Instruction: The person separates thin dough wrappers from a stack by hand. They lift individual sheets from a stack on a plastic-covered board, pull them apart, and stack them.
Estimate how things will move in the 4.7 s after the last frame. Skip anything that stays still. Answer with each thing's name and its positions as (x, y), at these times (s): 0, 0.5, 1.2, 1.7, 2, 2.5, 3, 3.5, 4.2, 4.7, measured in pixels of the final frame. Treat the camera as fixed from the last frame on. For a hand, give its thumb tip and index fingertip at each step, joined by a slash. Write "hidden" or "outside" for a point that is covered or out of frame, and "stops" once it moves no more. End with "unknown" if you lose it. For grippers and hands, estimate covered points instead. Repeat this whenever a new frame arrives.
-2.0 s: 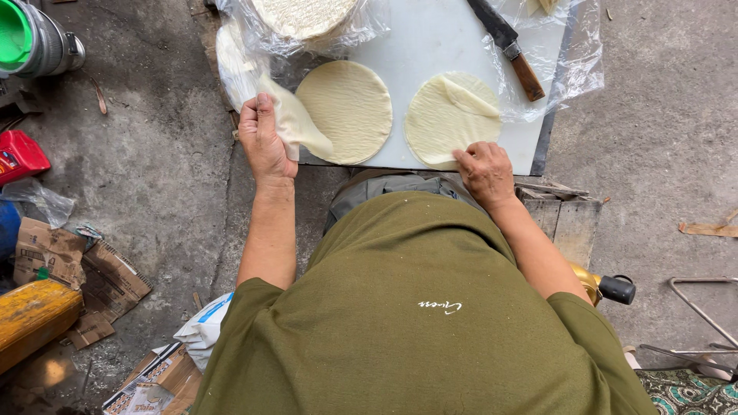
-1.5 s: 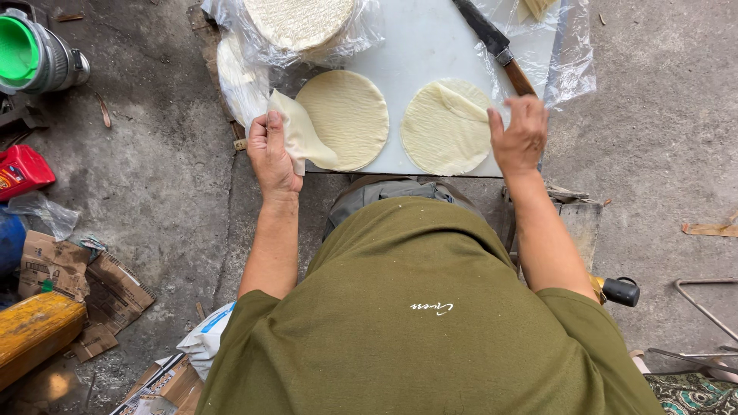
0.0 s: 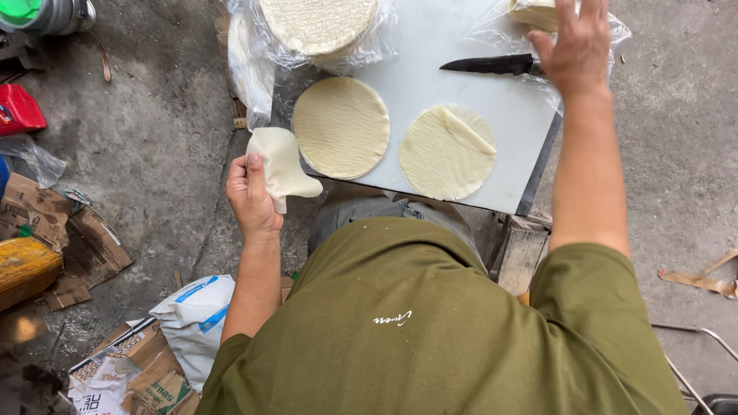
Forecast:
thin round dough wrapper: (280, 165) (294, 163) (285, 177) (280, 182) (279, 183) (369, 209) (435, 200) (447, 165) stops
left hand: (253, 157)/(261, 160) (268, 148)/(276, 151) (266, 156)/(276, 158) (264, 159)/(274, 160) (263, 159)/(274, 160) (356, 182)/(365, 187) (411, 161)/(412, 167) (408, 141)/(406, 114) (410, 146)/(409, 119) (426, 158)/(437, 130)
right hand: (533, 40)/(550, 2) (475, 158)/(479, 132) (403, 188)/(413, 186) (406, 185)/(409, 185) (404, 186)/(408, 185) (410, 197)/(404, 144) (467, 180)/(464, 172) (480, 159)/(498, 138) (488, 167)/(510, 149) (474, 164)/(509, 143)

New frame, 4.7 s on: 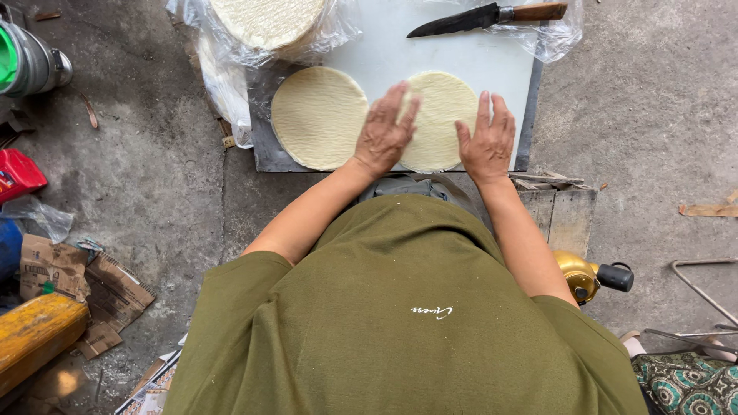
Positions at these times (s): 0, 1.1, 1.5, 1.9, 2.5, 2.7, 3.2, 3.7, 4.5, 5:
stack of round beige wrappers: (319, 118) (320, 118) (322, 120) (338, 134) (329, 148) (328, 151) (317, 133) (325, 128) (312, 141) (325, 142)
left hand: (412, 125)/(416, 92) (352, 132)/(348, 132) (350, 137)/(348, 127) (322, 132)/(298, 90) (287, 128)/(304, 123) (298, 130)/(313, 133) (300, 134)/(310, 136) (307, 143)/(320, 142) (296, 143)/(305, 145) (309, 144)/(316, 146)
right hand: (459, 122)/(487, 94) (353, 119)/(356, 115) (357, 124)/(360, 126) (352, 124)/(350, 119) (340, 105)/(335, 94) (326, 110)/(320, 102) (293, 131)/(308, 121) (333, 122)/(338, 128) (313, 134)/(320, 133) (320, 124)/(327, 123)

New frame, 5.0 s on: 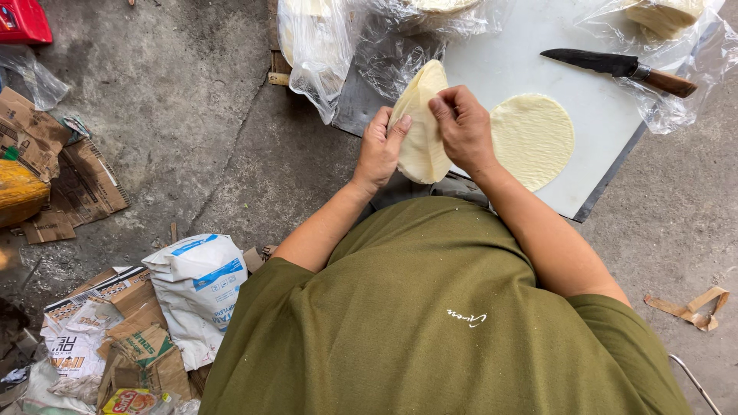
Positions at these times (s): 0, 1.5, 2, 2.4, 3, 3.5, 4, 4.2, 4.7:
thin round dough wrapper: (424, 133) (423, 141) (425, 136) (426, 142) (426, 135) (452, 108) (483, 114) (513, 111) (585, 123)
left hand: (409, 117)/(411, 121) (422, 108)/(424, 95) (420, 102)/(420, 104) (424, 108)/(425, 103) (414, 103)/(417, 103) (395, 93)/(402, 98) (393, 94)/(393, 102) (392, 95)/(392, 103) (406, 96)/(389, 80)
right hand: (432, 102)/(436, 104) (435, 100)/(443, 102) (441, 94)/(449, 94) (428, 100)/(435, 95) (421, 101)/(431, 97) (486, 75)/(491, 81) (538, 72)/(542, 81) (565, 79)/(567, 91) (592, 99)/(592, 110)

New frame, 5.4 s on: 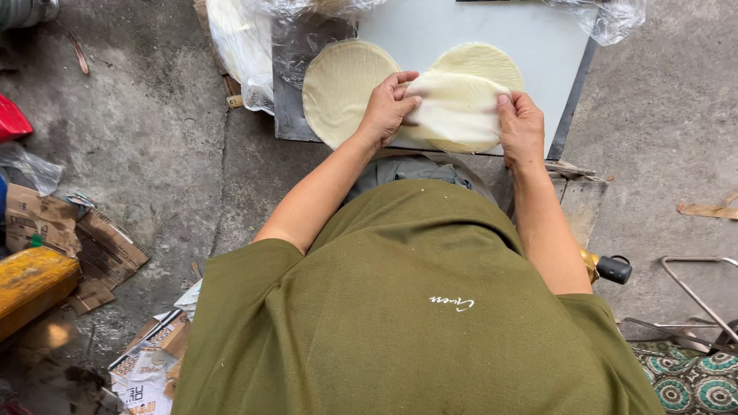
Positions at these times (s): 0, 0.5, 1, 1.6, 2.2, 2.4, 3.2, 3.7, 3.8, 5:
thin round dough wrapper: (457, 110) (483, 84) (466, 98) (466, 99) (469, 97) (480, 100) (468, 86) (471, 92) (471, 95) (466, 98)
left hand: (418, 101)/(416, 77) (438, 71)/(433, 30) (416, 118)/(415, 121) (416, 125)/(418, 124) (424, 120)/(426, 114) (431, 97)/(429, 94) (428, 78)/(418, 38) (424, 97)/(432, 69) (425, 100)/(432, 69) (431, 120)/(433, 94)
right hand: (502, 98)/(495, 98) (531, 85)/(523, 82) (490, 134)/(483, 128) (494, 133)/(493, 123) (499, 126)/(499, 119) (522, 112)/(525, 109) (499, 93)/(521, 68) (507, 102)/(514, 86) (509, 100)/(520, 84) (493, 83)/(509, 69)

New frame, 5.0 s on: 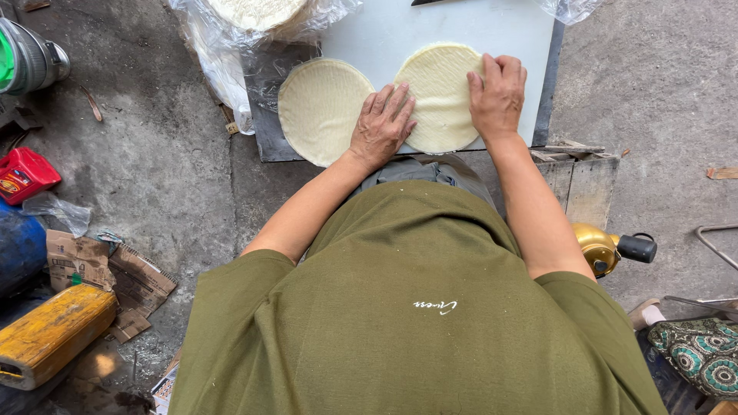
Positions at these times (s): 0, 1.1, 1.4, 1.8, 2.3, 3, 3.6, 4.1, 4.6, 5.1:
thin round dough wrapper: (442, 98) (440, 100) (452, 91) (462, 82) (468, 86) stops
thin round dough wrapper: hidden hidden hidden hidden hidden hidden (330, 117) (327, 118) (364, 111) (365, 112)
stack of round beige wrappers: (326, 112) (326, 112) (326, 112) (326, 112) (326, 112) (327, 117) (329, 117) (324, 118) (331, 136) (339, 132)
stack of round pale wrappers: (442, 98) (440, 100) (452, 91) (462, 82) (468, 78) stops
left hand: (413, 124)/(411, 98) (412, 124)/(409, 98) (419, 118)/(419, 92) (427, 109)/(428, 82) (322, 162)/(311, 166) (335, 166)/(326, 157) (334, 161)/(326, 153) (322, 136)/(313, 128) (313, 143)/(312, 129) (314, 131)/(314, 122)
right hand: (472, 75)/(487, 58) (461, 68)/(470, 67) (476, 56)/(485, 53) (489, 47)/(506, 33) (362, 160)/(352, 143) (343, 171)/(341, 164) (341, 144)/(345, 139) (316, 157)/(313, 120) (371, 88)/(376, 89) (374, 92)/(372, 94)

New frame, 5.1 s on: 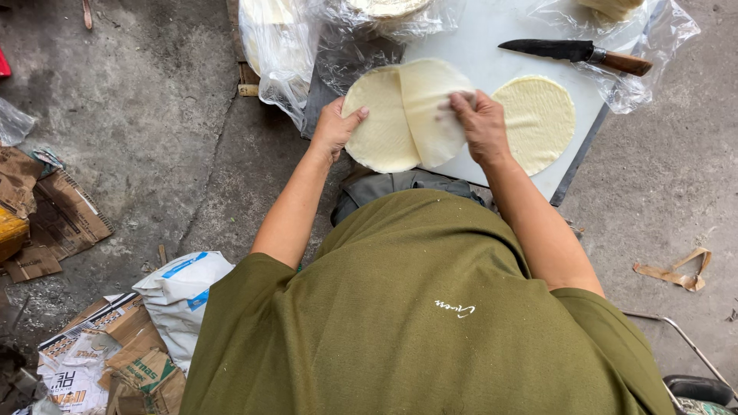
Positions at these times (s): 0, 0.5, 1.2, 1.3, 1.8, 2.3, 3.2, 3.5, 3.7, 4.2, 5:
thin round dough wrapper: (437, 111) (501, 122) (510, 119) (512, 120) (518, 119) (499, 155) (488, 138) (486, 136) (485, 136) (485, 144) (435, 171)
stack of round beige wrappers: (390, 120) (389, 112) (390, 112) (390, 110) (392, 99) stops
left hand: (368, 109)/(366, 101) (364, 104)/(362, 97) (365, 105)/(350, 96) (364, 109)/(342, 90) (446, 154)/(455, 121) (481, 126)/(476, 130) (455, 113)/(454, 119) (450, 107)/(455, 118) (451, 117)/(454, 114) (453, 117)/(448, 103) (383, 182)/(381, 160)
right hand: (456, 96)/(450, 98) (552, 124)/(548, 120) (500, 156)/(496, 145) (501, 161)/(498, 148) (521, 161)/(516, 148) (537, 139)/(540, 132) (529, 145)/(535, 138) (527, 144)/(531, 137) (525, 144)/(531, 138) (527, 142)/(530, 133) (486, 162)/(479, 137)

